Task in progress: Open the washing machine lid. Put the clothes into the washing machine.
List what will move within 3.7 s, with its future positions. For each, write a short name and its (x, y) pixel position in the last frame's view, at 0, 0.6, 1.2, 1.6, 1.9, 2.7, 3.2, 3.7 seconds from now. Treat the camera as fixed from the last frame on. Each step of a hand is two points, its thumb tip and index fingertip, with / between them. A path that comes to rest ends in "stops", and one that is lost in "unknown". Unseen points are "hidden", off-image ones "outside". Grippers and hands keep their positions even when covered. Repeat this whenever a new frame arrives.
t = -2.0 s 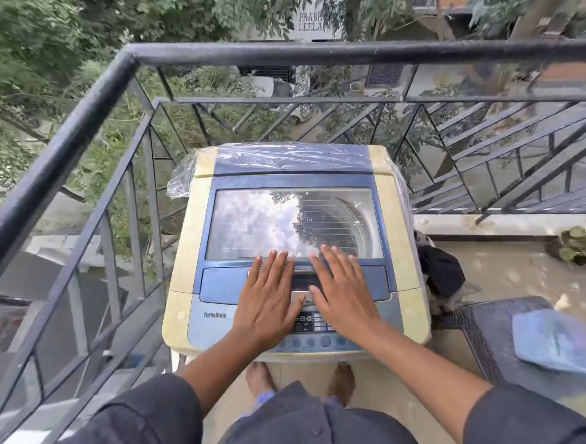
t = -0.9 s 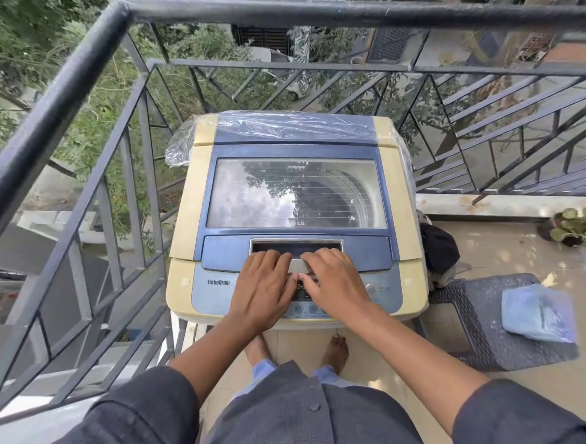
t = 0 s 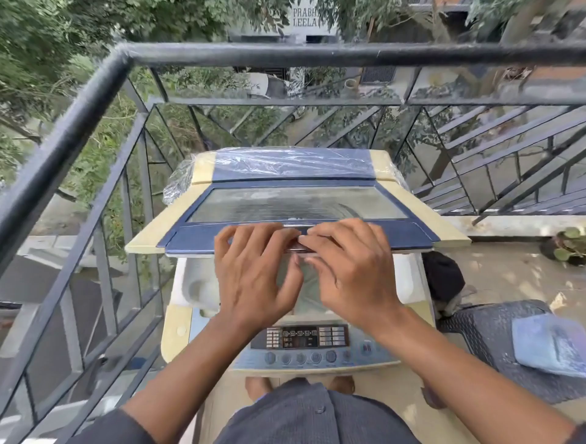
cream and blue washing machine lid with glass window: (297, 207) (293, 147) (294, 140) (294, 137) (294, 138) (286, 140) stops
left hand: (294, 252)/(293, 235) (286, 169)/(279, 115) (294, 138)/(278, 63) (294, 132)/(278, 48) (300, 137)/(278, 54) (305, 167)/(294, 92) (361, 207)/(373, 152) (463, 221)/(466, 199)
right hand: (314, 253)/(307, 238) (312, 99)/(305, 84) (313, 134)/(323, 67) (316, 127)/(321, 54) (316, 131)/(320, 61) (325, 142)/(344, 78) (379, 188)/(408, 148) (476, 232)/(487, 212)

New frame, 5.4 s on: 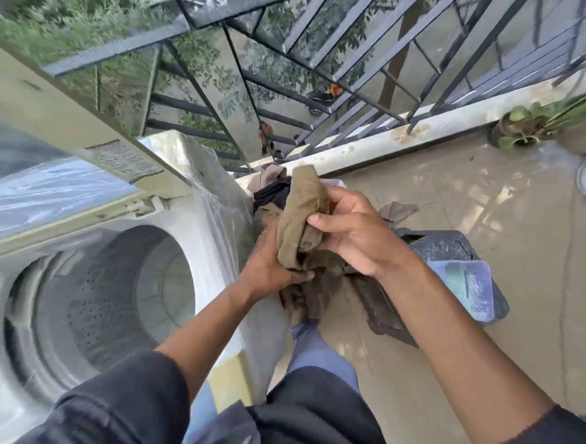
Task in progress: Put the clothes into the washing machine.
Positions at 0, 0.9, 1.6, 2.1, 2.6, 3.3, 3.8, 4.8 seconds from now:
olive-brown garment: (300, 229) (281, 224) (136, 274) (130, 313) (164, 300) stops
dark purple-black garment: (273, 194) (273, 194) (273, 194) (273, 194) (273, 194) (273, 194) (309, 212) (287, 189)
left hand: (316, 276)/(289, 217) (235, 243)/(241, 213) (10, 348)/(33, 317) (49, 377)/(53, 355) (57, 360)/(69, 341) (214, 242)/(229, 233) (296, 223)/(300, 221) (308, 232)/(306, 225)
right hand: (308, 223)/(296, 203) (309, 238)/(291, 239) (15, 393)/(46, 293) (84, 364)/(88, 334) (123, 342)/(125, 324) (295, 249)/(288, 240) (337, 234)/(339, 222) (305, 216)/(299, 217)

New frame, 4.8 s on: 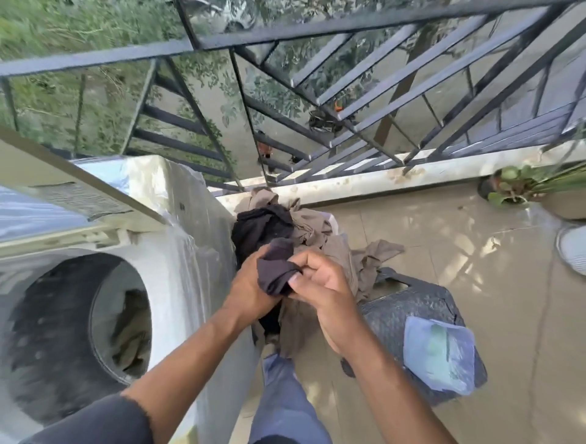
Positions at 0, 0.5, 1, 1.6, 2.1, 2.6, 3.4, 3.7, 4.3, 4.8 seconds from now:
dark purple-black garment: (273, 256) (254, 262) (234, 268) (241, 320) (227, 301) (250, 272) (191, 269) (192, 272) (21, 361) (81, 329)
right hand: (290, 278)/(283, 278) (288, 303)/(313, 253) (302, 266)/(288, 242) (239, 313)/(221, 274) unknown

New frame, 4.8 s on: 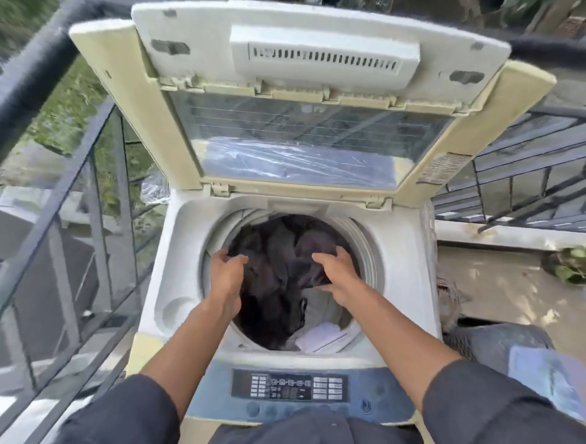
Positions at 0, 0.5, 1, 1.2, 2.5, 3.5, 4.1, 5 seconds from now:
large beige cloth: (447, 300) (447, 300) (447, 300) (447, 300) (428, 267) (518, 270) (547, 289) (545, 197)
left hand: (247, 257)/(232, 248) (268, 275)/(272, 265) (374, 267)/(385, 258) (416, 263)/(433, 256) (428, 271)/(432, 268) outside (498, 241)/(504, 209) outside
right hand: (312, 255)/(321, 251) (331, 267)/(330, 254) (428, 280)/(422, 271) (469, 283)/(466, 274) (422, 272)/(426, 276) (485, 318)/(495, 275) outside/(585, 259) (465, 292)/(478, 287)

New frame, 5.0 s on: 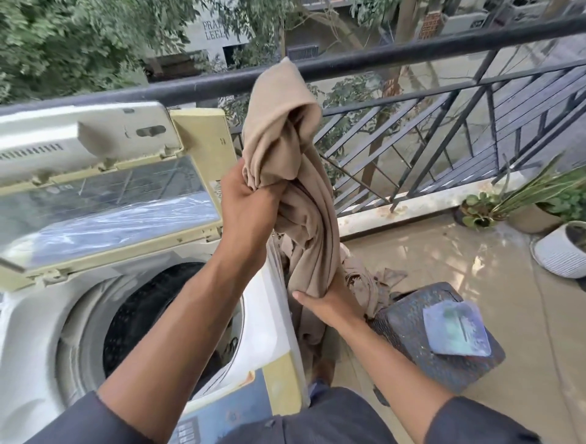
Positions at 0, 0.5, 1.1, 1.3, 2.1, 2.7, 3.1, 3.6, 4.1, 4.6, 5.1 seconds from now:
large beige cloth: (298, 192) (305, 241) (316, 231) (310, 207) (313, 232) (291, 205) (297, 210) (342, 212) (321, 210) (291, 187) (322, 214)
left hand: (283, 180)/(284, 182) (270, 228)/(267, 198) (290, 236)/(298, 230) (285, 208)/(290, 210) (316, 248)/(272, 193) (287, 195)/(260, 176) (285, 197)/(253, 182) (325, 242)/(300, 202) (299, 210)/(285, 205) (272, 182)/(269, 170) (277, 212)/(259, 207)
right hand: (292, 289)/(324, 276) (365, 260)/(352, 257) (345, 247)/(331, 213) (328, 283)/(346, 247) (347, 187)/(342, 203) (327, 297)/(334, 264) (349, 269)/(343, 265) (374, 183)/(362, 177) (357, 239)/(347, 212) (340, 271)/(351, 262) (408, 207)/(410, 166)

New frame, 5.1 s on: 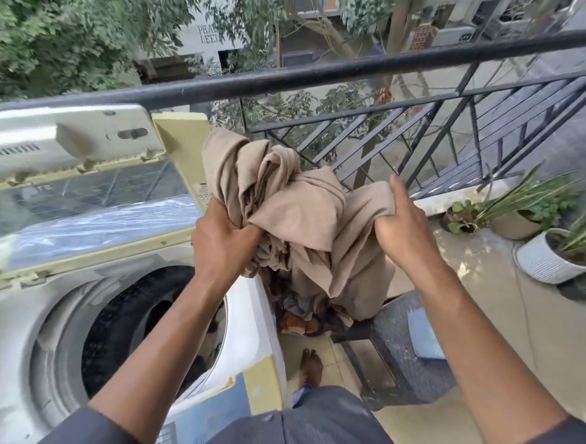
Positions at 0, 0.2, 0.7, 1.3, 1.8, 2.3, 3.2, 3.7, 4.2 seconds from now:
large beige cloth: (302, 218) (312, 215) (293, 205) (277, 175) (298, 206) (314, 179) (310, 212) (294, 233) (281, 251)
left hand: (259, 216)/(241, 210) (277, 226)/(262, 205) (275, 211)/(255, 194) (247, 163)/(216, 152) (268, 200)/(253, 188) (253, 196)/(246, 189) (301, 219)/(272, 193) unknown
right hand: (386, 213)/(389, 173) (368, 169)/(347, 182) (314, 228)/(309, 158) (309, 283)/(346, 252) (367, 218)/(358, 216) (395, 155)/(371, 141) (377, 191)/(357, 184) unknown

